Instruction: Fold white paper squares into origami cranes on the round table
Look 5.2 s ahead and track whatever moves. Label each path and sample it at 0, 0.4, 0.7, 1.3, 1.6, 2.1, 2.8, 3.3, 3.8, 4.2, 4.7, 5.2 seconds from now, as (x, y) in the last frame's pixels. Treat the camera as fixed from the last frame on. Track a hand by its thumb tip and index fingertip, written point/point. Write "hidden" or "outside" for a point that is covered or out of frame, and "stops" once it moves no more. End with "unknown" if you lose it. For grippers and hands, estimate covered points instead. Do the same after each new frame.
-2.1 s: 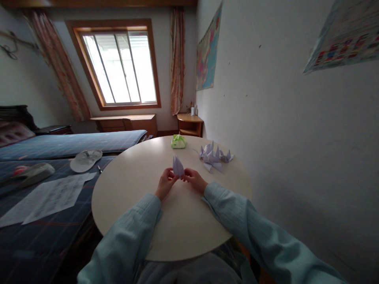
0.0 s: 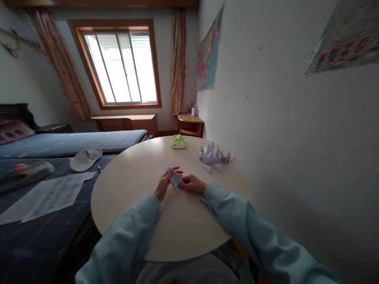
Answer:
left hand: (173, 170)/(179, 168) (172, 168)/(177, 166) (171, 168)/(177, 166) (176, 171)/(178, 167) (180, 175)/(181, 174) (183, 178)/(184, 176) (179, 174)/(182, 172) (178, 172)/(180, 170) (176, 170)/(178, 168) (175, 170)/(177, 167) (173, 168)/(176, 166) (177, 171)/(182, 174)

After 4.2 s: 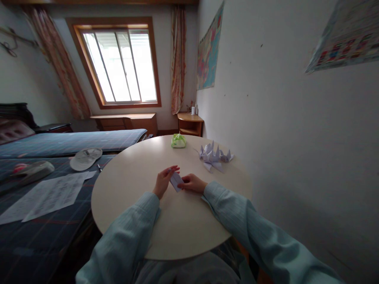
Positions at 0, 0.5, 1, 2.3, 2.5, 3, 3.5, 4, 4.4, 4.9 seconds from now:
white origami paper crane: (176, 181) (175, 180) (175, 180) (176, 174) (176, 174) (176, 177) (176, 177) (176, 178) (178, 171) (177, 167)
left hand: (175, 169)/(177, 166) (173, 167)/(176, 165) (177, 170)/(182, 173) (177, 170)/(183, 173) (177, 170)/(182, 173) (175, 169)/(182, 173) (174, 168)/(181, 172) (172, 166)/(181, 172) (176, 170)/(178, 165) (176, 172)/(175, 170)
right hand: (178, 187)/(181, 189) (178, 187)/(181, 189) (179, 187)/(177, 187) (178, 181)/(178, 183) (178, 181)/(179, 183) (178, 182)/(179, 183) (179, 183)/(181, 185) (179, 183)/(183, 185) (179, 178)/(183, 181) (182, 171)/(182, 168)

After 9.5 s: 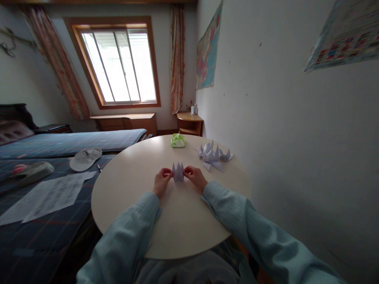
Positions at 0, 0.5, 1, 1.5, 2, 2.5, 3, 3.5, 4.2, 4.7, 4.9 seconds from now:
left hand: (174, 173)/(172, 172) (174, 170)/(174, 171) (179, 175)/(176, 173) (175, 172)/(173, 173) (178, 174)/(176, 175) (181, 175)/(180, 172) (178, 175)/(178, 175) (174, 176)/(175, 175) (172, 173)/(172, 172) stops

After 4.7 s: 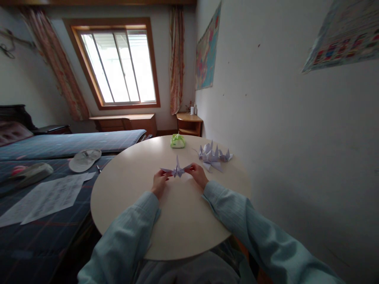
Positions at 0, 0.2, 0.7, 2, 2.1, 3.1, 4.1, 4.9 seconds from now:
white origami paper crane: (178, 170) (178, 170) (178, 169) (183, 176) stops
left hand: (172, 172)/(171, 171) (172, 172)/(171, 171) (171, 171)/(170, 170) (178, 172)/(178, 171) (178, 173)/(178, 171) stops

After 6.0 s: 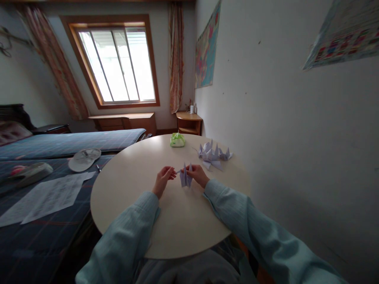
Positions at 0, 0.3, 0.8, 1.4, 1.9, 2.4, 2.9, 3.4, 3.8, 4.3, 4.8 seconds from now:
white origami paper crane: (185, 177) (185, 177) (186, 177) (180, 171) (179, 174) (179, 175) (179, 175) (179, 174) (178, 174) (180, 174) (183, 176)
left hand: (174, 169)/(175, 170) (179, 173)/(178, 174) (180, 174)/(179, 174) (176, 172)/(175, 172) (173, 175)/(174, 174) (172, 176)/(172, 177) (171, 175)/(172, 177) (172, 176)/(172, 177) (172, 173)/(171, 172) (176, 175)/(177, 175) (181, 178)/(180, 177)
right hand: (181, 171)/(182, 172) (181, 171)/(182, 171) (182, 171)/(182, 171) (182, 171)/(182, 170) (184, 173)/(184, 172) (185, 174)/(185, 173) (184, 175)/(178, 173) (184, 174)/(178, 172) (184, 174)/(179, 171) (189, 167)/(185, 166) (187, 165)/(182, 168)

